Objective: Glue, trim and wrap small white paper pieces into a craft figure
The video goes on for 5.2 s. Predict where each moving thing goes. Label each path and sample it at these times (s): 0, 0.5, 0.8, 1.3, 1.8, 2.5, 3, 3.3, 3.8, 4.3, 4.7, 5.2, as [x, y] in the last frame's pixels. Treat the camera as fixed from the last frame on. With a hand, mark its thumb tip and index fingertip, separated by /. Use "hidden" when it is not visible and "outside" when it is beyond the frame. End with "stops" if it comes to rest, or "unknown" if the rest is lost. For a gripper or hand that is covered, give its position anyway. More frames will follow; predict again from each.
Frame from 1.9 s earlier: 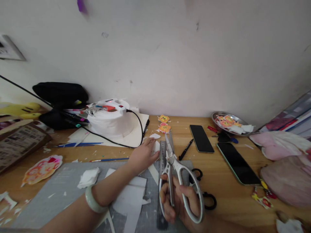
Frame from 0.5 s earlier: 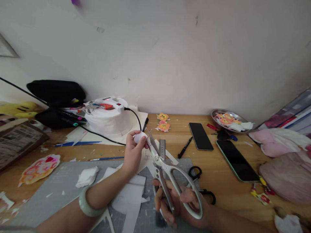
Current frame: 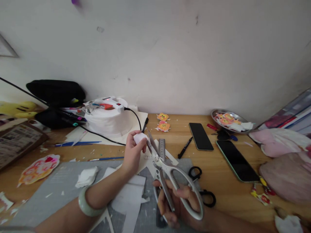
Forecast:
right hand: [174, 189]/[155, 185] [175, 187]/[157, 186] [174, 187]/[158, 185] [174, 186]/[158, 186] [174, 187]/[157, 186] [175, 187]/[159, 186] [179, 182]/[157, 185] [179, 181]/[156, 184] [174, 185]/[157, 183] [173, 185]/[157, 184] [176, 179]/[156, 184] [178, 178]/[158, 184]

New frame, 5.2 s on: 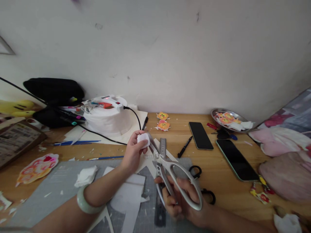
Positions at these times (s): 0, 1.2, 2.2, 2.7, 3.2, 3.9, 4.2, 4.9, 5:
left hand: [148, 141]/[145, 134] [149, 140]/[145, 135] [148, 142]/[145, 135] [149, 140]/[145, 136] [148, 137]/[147, 141] [150, 138]/[143, 143] stops
right hand: [177, 178]/[157, 184] [182, 174]/[159, 184] [175, 174]/[159, 183] [177, 171]/[159, 182] [184, 169]/[160, 182] [175, 174]/[159, 183] [174, 174]/[158, 182] [176, 171]/[158, 182] [179, 170]/[158, 181]

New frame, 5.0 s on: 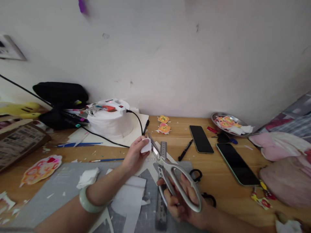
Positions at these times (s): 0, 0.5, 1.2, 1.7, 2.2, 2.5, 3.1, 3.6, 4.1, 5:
small white paper piece: [146, 145] [147, 147] [147, 146] [147, 147] [148, 147] [147, 148] [147, 147] [147, 148] [145, 147] [153, 143]
left hand: [151, 140]/[145, 146] [152, 142]/[146, 145] [153, 143]/[146, 144] [152, 142]/[147, 144] [153, 143]/[147, 143] [152, 143]/[145, 144] [153, 142]/[146, 144] [152, 142]/[146, 144] [149, 142]/[147, 141] [151, 141]/[153, 139]
right hand: [179, 173]/[159, 184] [181, 173]/[160, 185] [173, 178]/[160, 184] [175, 175]/[160, 185] [181, 174]/[159, 187] [177, 174]/[159, 186] [173, 179]/[158, 187] [172, 179]/[159, 187] [174, 173]/[160, 185] [180, 173]/[161, 185]

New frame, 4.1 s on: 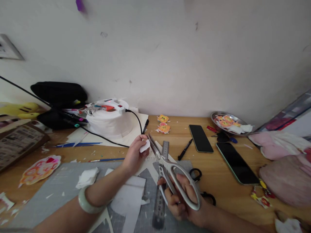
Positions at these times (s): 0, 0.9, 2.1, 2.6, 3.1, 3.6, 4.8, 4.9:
small white paper piece: [145, 146] [152, 142] [151, 139] [146, 138] stops
left hand: [148, 141]/[146, 140] [151, 140]/[152, 138] [151, 141]/[150, 138] [149, 140]/[144, 137] [148, 139]/[147, 140] stops
right hand: [174, 172]/[160, 184] [179, 172]/[161, 184] [177, 177]/[160, 186] [176, 178]/[159, 187] [174, 179]/[158, 187] [172, 186]/[158, 187] [172, 182]/[158, 188] [175, 179]/[158, 188]

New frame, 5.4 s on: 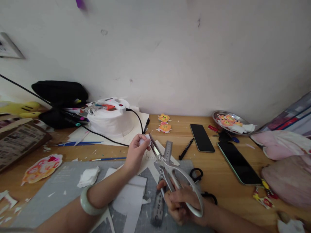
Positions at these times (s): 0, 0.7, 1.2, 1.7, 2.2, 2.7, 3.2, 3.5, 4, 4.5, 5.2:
left hand: [151, 140]/[146, 141] [149, 140]/[145, 141] [149, 137]/[148, 139] [149, 137]/[147, 149] [149, 138]/[147, 147] [150, 138]/[149, 148] [149, 138]/[148, 148] [151, 139]/[149, 148] [149, 138]/[148, 148] [152, 139]/[149, 146] [145, 139]/[146, 147]
right hand: [170, 198]/[159, 190] [176, 203]/[161, 189] [176, 204]/[161, 190] [174, 205]/[160, 190] [176, 191]/[160, 192] [172, 205]/[160, 191] [173, 206]/[161, 191] [175, 197]/[162, 192] [170, 195]/[162, 192] [175, 184]/[162, 190] [175, 181]/[165, 186]

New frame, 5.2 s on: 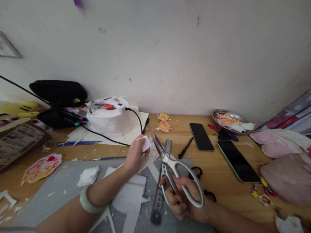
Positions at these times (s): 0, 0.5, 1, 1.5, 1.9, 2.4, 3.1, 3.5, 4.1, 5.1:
large silver scissors: [171, 167] [170, 168] [139, 221] [145, 222] stops
small white paper piece: [145, 144] [150, 145] outside hidden hidden hidden [149, 165] stops
white hot glue gun: [111, 104] [111, 104] [111, 104] [111, 104] [109, 103] [140, 88] [167, 135] [166, 139] stops
left hand: [145, 138]/[146, 146] [151, 144]/[151, 149] outside [149, 179]/[154, 171] [148, 179]/[151, 176] [146, 185]/[148, 182] [147, 181]/[147, 185] stops
right hand: [174, 179]/[164, 185] [168, 182]/[160, 188] outside [151, 136]/[157, 136] [109, 108]/[114, 103] [146, 102]/[146, 93] [169, 145]/[172, 137] [172, 145]/[171, 139] [174, 145]/[171, 139] [170, 146]/[171, 139]

